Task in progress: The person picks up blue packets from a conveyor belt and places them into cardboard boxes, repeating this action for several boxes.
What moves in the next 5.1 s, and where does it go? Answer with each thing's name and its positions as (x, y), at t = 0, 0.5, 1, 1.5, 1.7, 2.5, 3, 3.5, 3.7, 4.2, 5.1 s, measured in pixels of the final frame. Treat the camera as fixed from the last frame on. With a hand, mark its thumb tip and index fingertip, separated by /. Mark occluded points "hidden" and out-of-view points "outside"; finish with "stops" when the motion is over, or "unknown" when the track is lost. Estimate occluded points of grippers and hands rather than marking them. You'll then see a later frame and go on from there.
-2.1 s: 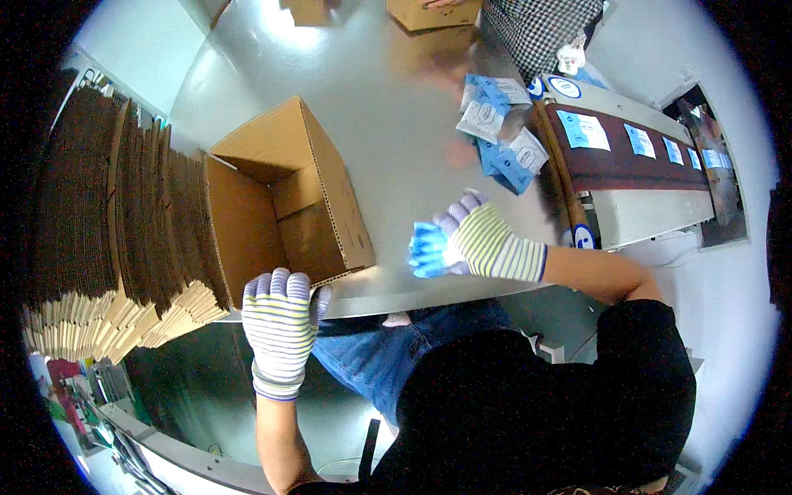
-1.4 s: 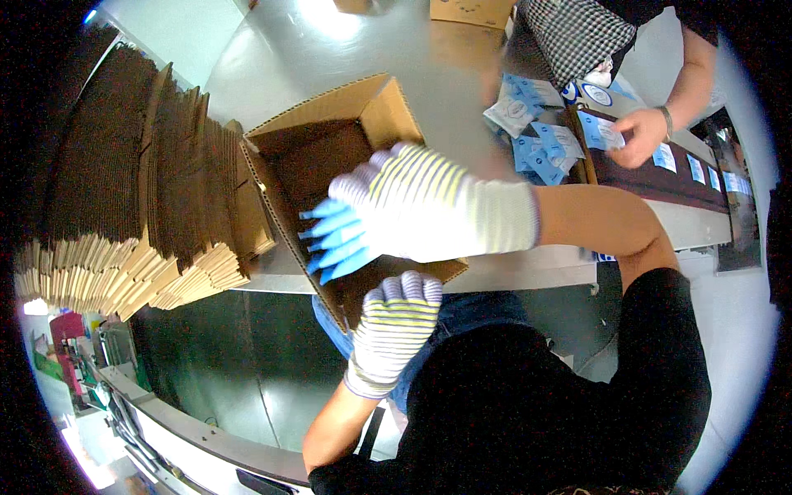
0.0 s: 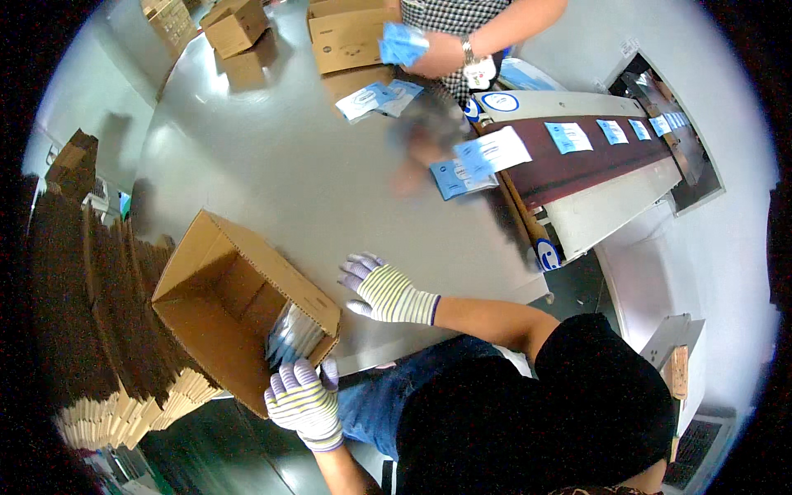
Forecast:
brown cardboard box: (245, 309) (292, 274) (303, 278) (291, 282) (284, 290) (205, 380) (194, 411) (176, 424) (181, 414) (243, 339) (233, 356)
bunch of blue and white packets: (463, 178) (463, 178) (463, 178) (463, 178) (464, 169) (429, 251) (224, 332) (266, 310) stops
bunch of blue and white packets: hidden hidden hidden hidden hidden (452, 176) (452, 176) (452, 176) (452, 176) (452, 176) (467, 167)
left hand: (326, 351)/(302, 366) (309, 343)/(293, 365) (306, 345)/(291, 367) (307, 341)/(290, 362) (308, 343)/(292, 362) (328, 350)/(306, 367) (356, 359)/(342, 376) (344, 364)/(328, 378) (338, 354)/(320, 368) (323, 352)/(307, 365) (321, 346)/(304, 356)
right hand: (352, 305)/(345, 276) (350, 309)/(341, 280) (458, 167)/(453, 158) (528, 150)/(515, 128) (473, 160)/(454, 138) (423, 252)/(405, 248) (259, 334)/(238, 315) (311, 302)/(299, 268) (367, 273)/(362, 246) (369, 284)/(363, 256) (485, 144)/(471, 137)

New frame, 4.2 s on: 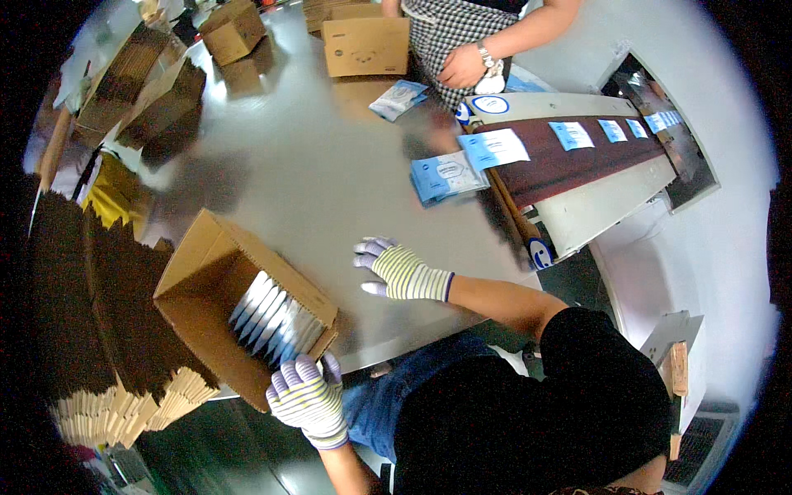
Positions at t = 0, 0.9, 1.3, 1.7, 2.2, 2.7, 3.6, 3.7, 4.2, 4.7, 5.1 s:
brown cardboard box: (244, 303) (246, 296) (244, 303) (254, 299) (268, 285) (255, 179) (225, 43) stops
brown cardboard box: hidden hidden hidden hidden hidden hidden hidden hidden hidden (75, 211) (202, 342)
bunch of blue and white packets: (447, 177) (462, 169) (432, 249) (403, 227) (237, 291) hidden hidden hidden hidden hidden hidden
left hand: (320, 348)/(305, 361) (318, 343)/(301, 352) (319, 344)/(300, 353) (331, 345)/(312, 355) (321, 353)/(309, 366) (316, 385)/(278, 376) unknown
right hand: (366, 284)/(359, 256) (479, 146)/(465, 140) (457, 262)/(443, 226) (394, 268)/(379, 239) (255, 281)/(242, 267) (239, 213)/(212, 188) (284, 252)/(279, 225) (284, 253)/(278, 226) (284, 253)/(281, 228) (294, 226)/(294, 210) (423, 117)/(397, 115)

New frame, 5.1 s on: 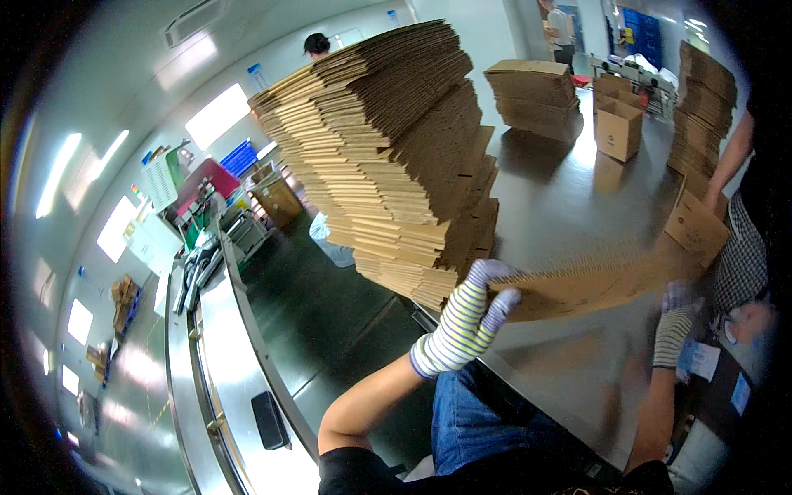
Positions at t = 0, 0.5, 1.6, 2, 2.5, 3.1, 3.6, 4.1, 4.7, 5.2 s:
brown cardboard box: (588, 285) (582, 328) (574, 327) (559, 314) (555, 322) (537, 326) (585, 307) (554, 291) stops
bunch of blue and white packets: hidden hidden hidden (686, 351) (686, 351) (686, 351) (686, 351) (686, 351) (669, 365) (642, 380)
left hand: (510, 295)/(509, 276) (505, 347)/(509, 331) (506, 317)/(507, 307) (496, 299)/(497, 288) (553, 352)/(536, 353) (549, 332)/(540, 324) (490, 350)/(493, 339) (525, 351)/(520, 338) (528, 346)/(523, 332) (540, 358)/(535, 347)
right hand: (697, 301)/(686, 286) (696, 263)/(682, 256) (644, 267)/(658, 239) (604, 297)/(617, 253) (569, 299)/(584, 278) (591, 284)/(579, 281) (577, 342)/(593, 317) (668, 295)/(673, 288) (670, 378)/(682, 370) (662, 367)/(646, 360)

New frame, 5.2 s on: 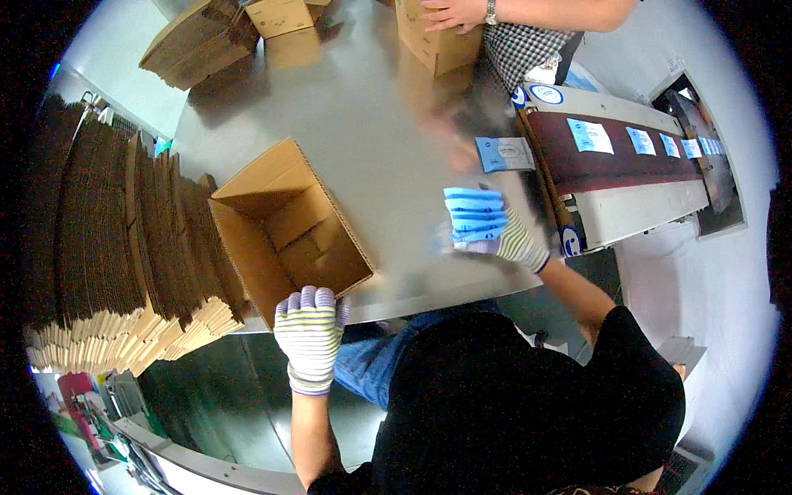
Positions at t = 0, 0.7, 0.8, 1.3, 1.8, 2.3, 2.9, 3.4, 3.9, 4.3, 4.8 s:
brown cardboard box: (291, 233) (305, 256) (299, 259) (305, 237) (310, 231) (290, 242) (291, 264) (290, 235) (313, 221) (316, 218) (308, 223)
bunch of blue and white packets: (475, 217) (324, 284) (334, 273) (343, 267) stops
bunch of blue and white packets: (505, 153) (505, 153) (505, 153) (505, 153) (499, 152) (441, 218) (308, 252) (322, 238) stops
left hand: (344, 299)/(326, 300) (400, 315)/(396, 311) (395, 314)/(390, 311) (370, 313)/(360, 309) (372, 316)/(358, 311) (373, 315)/(369, 315) (386, 319)/(381, 312) (367, 298)/(360, 295) (362, 297)/(352, 295) (361, 296)/(351, 294) (366, 305)/(348, 297)
right hand: (488, 187)/(463, 194) (344, 268)/(332, 253) (358, 281)/(336, 266) (452, 134)/(445, 117) (509, 141)/(491, 124) (458, 232)/(445, 184) (332, 268)/(303, 248) (485, 129)/(479, 103) (551, 128)/(551, 118) (541, 124)/(540, 117) (510, 135)/(496, 120)

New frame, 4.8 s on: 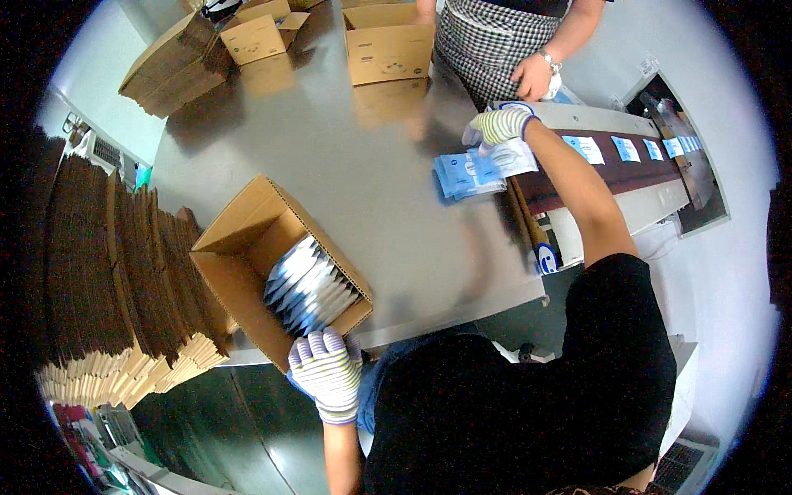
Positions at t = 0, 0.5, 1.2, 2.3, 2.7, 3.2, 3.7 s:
brown cardboard box: (280, 270) (273, 271) (287, 272) (224, 45) stops
bunch of blue and white packets: (470, 173) (452, 232) (273, 262) hidden hidden hidden hidden
right hand: (482, 156)/(468, 141) (475, 244)/(464, 212) (283, 259)/(251, 228) (327, 262)/(321, 233) (329, 266)/(323, 240) (332, 261)/(327, 237) (434, 120)/(412, 102)

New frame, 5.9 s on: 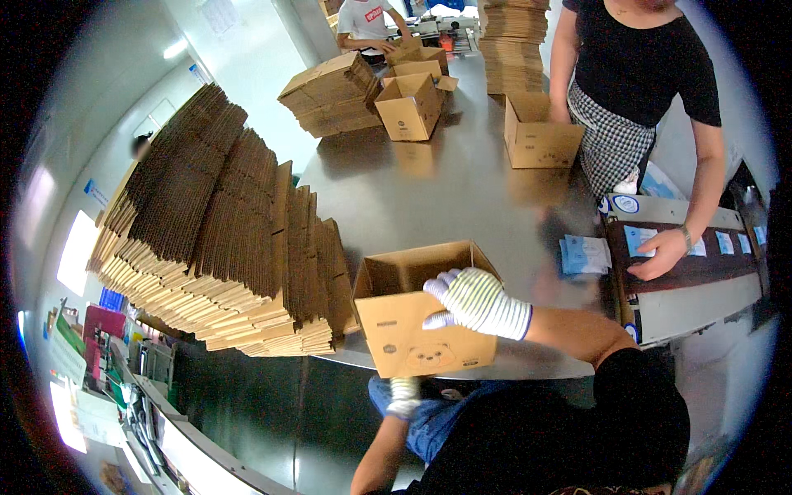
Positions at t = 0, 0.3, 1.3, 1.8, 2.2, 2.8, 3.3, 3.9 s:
brown cardboard box: (427, 309) (415, 319) (405, 293) stops
left hand: (408, 356)/(410, 347) (375, 374)/(360, 347) (423, 347)/(410, 354) (417, 349)/(409, 355) (415, 348)/(406, 353) unknown
right hand: (427, 326)/(437, 290) (453, 360)/(461, 330) (465, 327)/(459, 305) stops

